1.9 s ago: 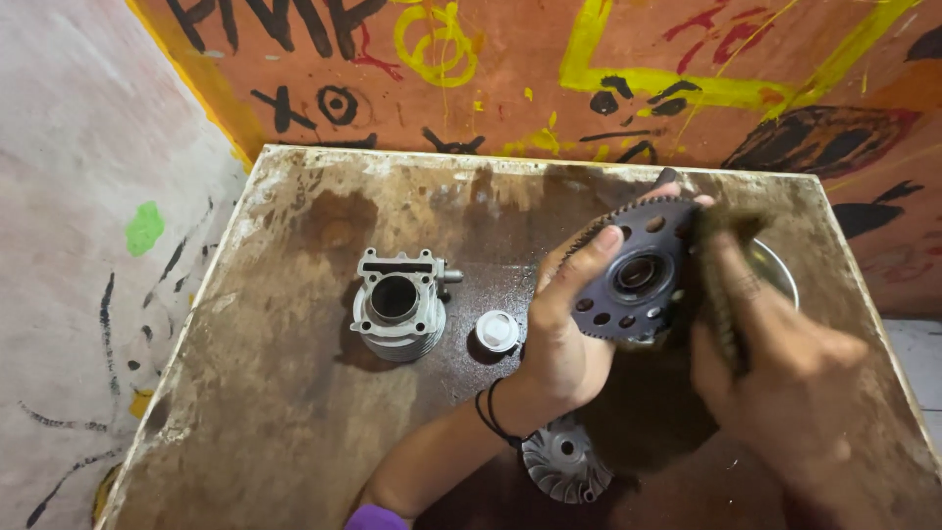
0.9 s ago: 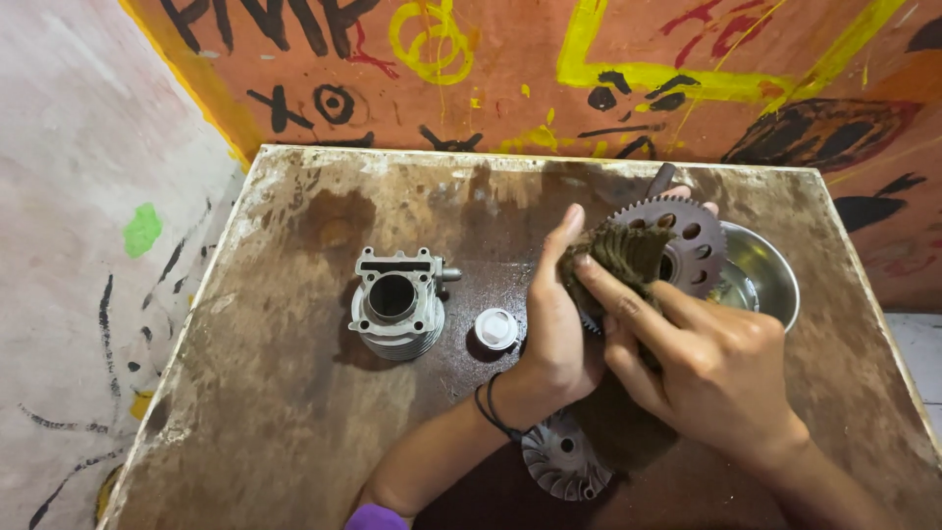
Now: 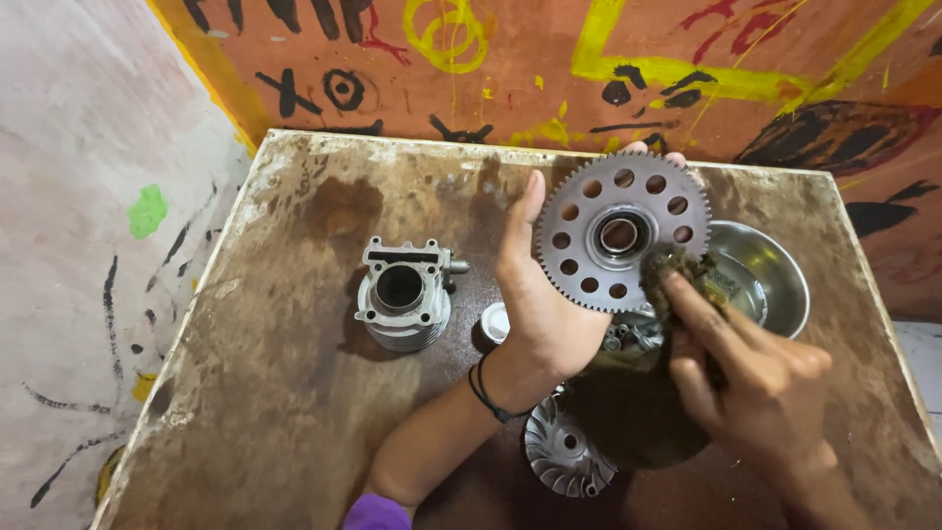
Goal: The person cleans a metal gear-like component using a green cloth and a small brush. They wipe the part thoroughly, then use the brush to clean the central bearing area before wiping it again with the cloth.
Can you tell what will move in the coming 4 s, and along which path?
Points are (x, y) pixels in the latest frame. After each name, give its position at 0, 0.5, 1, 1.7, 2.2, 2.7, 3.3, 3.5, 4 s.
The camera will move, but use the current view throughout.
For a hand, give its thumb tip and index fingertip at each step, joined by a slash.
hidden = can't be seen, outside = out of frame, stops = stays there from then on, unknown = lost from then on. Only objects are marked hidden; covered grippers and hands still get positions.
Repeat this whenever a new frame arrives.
large metal gear with holes: (621, 233) (621, 234) (617, 235) (619, 236) (622, 233) (618, 234) (628, 244) (645, 246) (687, 249)
olive green cloth: (648, 380) (652, 384) (638, 385) (641, 382) (650, 384) (642, 391) (700, 354) (766, 313) (725, 270)
left hand: (530, 177)/(629, 154) (540, 182)/(638, 148) (532, 184)/(633, 153) (538, 186)/(636, 153) (539, 183)/(640, 159) (528, 186)/(631, 157) (535, 192)/(633, 164) (573, 198)/(649, 171) (656, 254)/(701, 252)
right hand: (683, 341)/(672, 276) (690, 346)/(678, 282) (672, 371)/(651, 306) (671, 367)/(668, 300) (689, 348)/(679, 293) (670, 347)/(661, 302) (781, 327)/(825, 308) (821, 314)/(867, 287) (682, 297)/(735, 244)

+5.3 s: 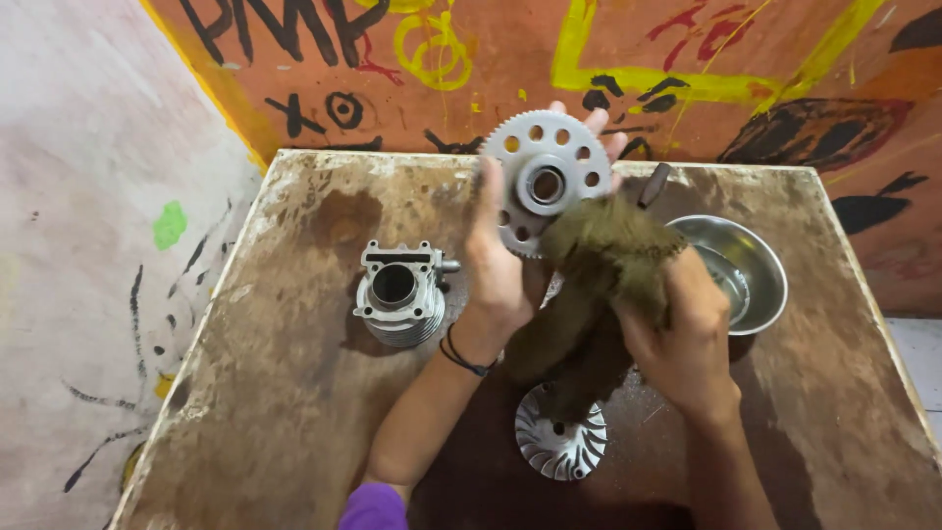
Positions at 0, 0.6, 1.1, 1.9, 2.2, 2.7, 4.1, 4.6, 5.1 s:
large metal gear with holes: (546, 183) (563, 283) (544, 308) (539, 317) (537, 321) (543, 331) (563, 368) (555, 358) (550, 348)
olive green cloth: (596, 287) (592, 335) (572, 377) (587, 419) (589, 417) (622, 403) (660, 376) (666, 374) (663, 404)
left hand: (479, 154)/(563, 102) (516, 263)/(551, 251) (491, 288)/(543, 279) (484, 289)/(539, 287) (484, 291)/(537, 289) (497, 296)/(543, 302) (536, 318)/(578, 336) (510, 303)/(564, 323) (498, 298)/(554, 309)
right hand: (621, 291)/(637, 246) (621, 303)/(634, 277) (579, 351)/(603, 335) (600, 414)/(565, 362) (617, 421)/(567, 364) (649, 401)/(603, 347) (667, 374)/(626, 319) (674, 391)/(637, 331) (671, 409)/(629, 344)

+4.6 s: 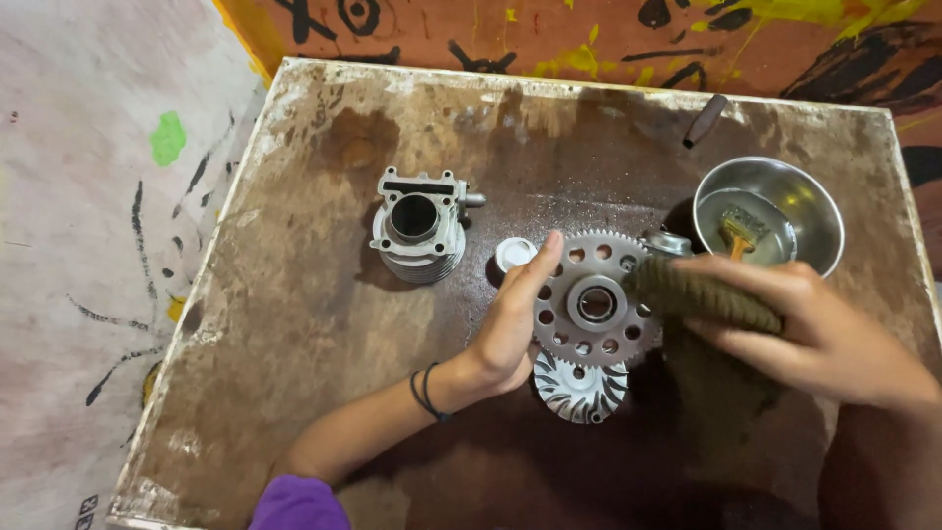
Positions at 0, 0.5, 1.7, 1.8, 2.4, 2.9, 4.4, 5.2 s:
large metal gear with holes: (595, 300) (589, 290) (580, 276) stops
olive green cloth: (706, 324) (705, 356) (661, 387) (666, 363) (655, 368) (660, 352) (652, 382) (656, 372)
left hand: (549, 237)/(607, 262) (536, 230)/(596, 246) (518, 226)/(580, 232) (518, 224)/(578, 233) (521, 223)/(580, 232) (523, 223)/(583, 232) stops
right hand: (714, 342)/(678, 276) (713, 361)/(673, 289) (674, 385)/(630, 342) (672, 357)/(650, 307) (674, 359)/(651, 308) (671, 345)/(652, 288) (672, 385)/(636, 331) (680, 374)/(648, 308)

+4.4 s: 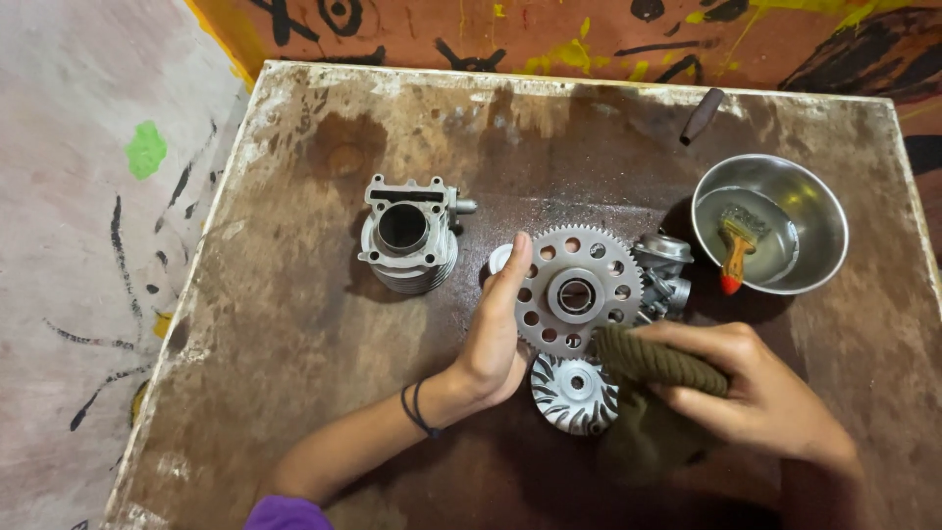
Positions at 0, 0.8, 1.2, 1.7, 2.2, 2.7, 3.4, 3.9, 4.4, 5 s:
large metal gear with holes: (574, 293) (576, 293) (569, 281) (583, 277) (572, 270) (562, 267) (574, 277) (584, 280) (594, 289) (574, 340)
olive green cloth: (651, 395) (654, 385) (622, 401) (584, 376) (646, 354) (624, 379) (642, 355) (617, 365) (610, 369) (628, 340)
left hand: (515, 239)/(577, 247) (516, 239)/(575, 249) (503, 236)/(567, 237) (513, 255)/(580, 247) (501, 242)/(569, 227) (486, 240)/(560, 222) (506, 245)/(572, 235) (541, 268)/(594, 263) (542, 283)/(593, 240) (558, 276)/(552, 339)
right hand: (671, 398)/(633, 342) (680, 387)/(645, 318) (641, 420)/(598, 347) (599, 403)/(578, 319) (656, 354)/(651, 272) (630, 374)/(602, 304) (658, 351)/(640, 284) (607, 366)/(610, 297) (598, 346)/(615, 326) (594, 322)/(609, 276)

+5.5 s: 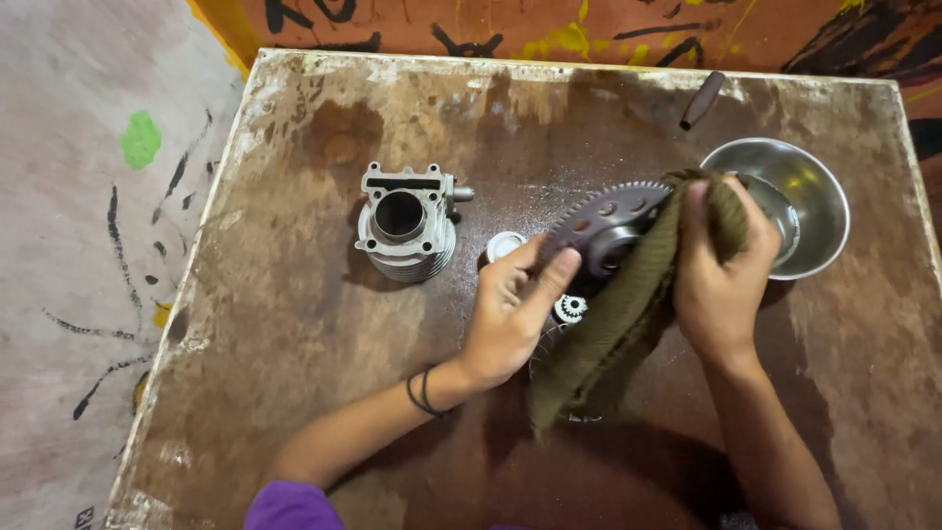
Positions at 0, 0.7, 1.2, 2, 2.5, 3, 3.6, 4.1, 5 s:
large metal gear with holes: (611, 236) (587, 266) (644, 160) (595, 163) (783, 102) (744, 150) (742, 156) (787, 157) (780, 163)
olive green cloth: (633, 302) (618, 327) (681, 207) (637, 246) (702, 223) (667, 192) (672, 193) (694, 152) (676, 162)
left hand: (570, 263)/(591, 243) (623, 213)/(608, 238) (542, 113)/(607, 112) (500, 106)/(542, 106) (729, 259)/(687, 110) (593, 144)/(603, 110) (640, 170)/(642, 94) (675, 208)/(699, 103) (655, 202)/(687, 112)
right hand: (686, 189)/(673, 218) (628, 214)/(664, 237) (763, 105)/(748, 107) (641, 191)/(656, 123) outside/(856, 86) (910, 171)/(833, 174) (842, 178)/(894, 188) outside/(928, 161) (926, 189)/(912, 166)

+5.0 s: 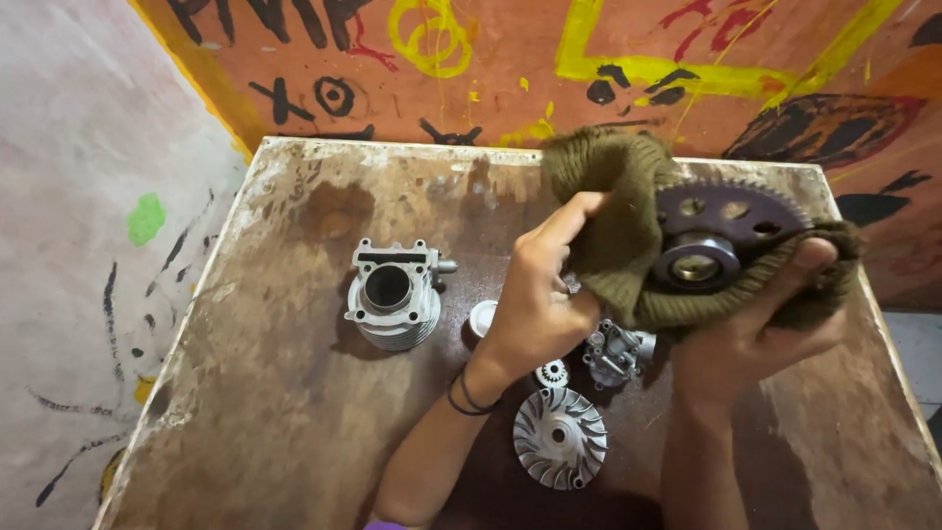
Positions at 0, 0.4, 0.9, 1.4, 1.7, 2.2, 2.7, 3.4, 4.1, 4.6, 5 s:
large metal gear with holes: (706, 243) (675, 248) (686, 254) (722, 253) (680, 254) (686, 254) (594, 225) (570, 244) (578, 247) (570, 260) (565, 294)
olive green cloth: (626, 243) (598, 278) (615, 281) (641, 236) (606, 281) (641, 334) (637, 298) (606, 326) (611, 329) (600, 336) (596, 339)
left hand: (611, 275)/(627, 207) (566, 246)/(575, 256) (613, 269)/(580, 210) (606, 292)/(625, 206) (597, 255)/(590, 212) (538, 314)/(545, 183) (549, 185)/(583, 192) (541, 188)/(562, 219) (548, 189)/(560, 233) (567, 197)/(574, 236) (589, 241)/(576, 270)
right hand: (810, 264)/(803, 246) (769, 264)/(795, 263) (782, 275)/(795, 271) (828, 268)/(820, 244) (778, 264)/(784, 267) (794, 249)/(796, 236) (627, 249)/(656, 202) (633, 243)/(631, 253) (655, 224)/(640, 239) (609, 262)/(619, 239) (599, 261)/(621, 279)

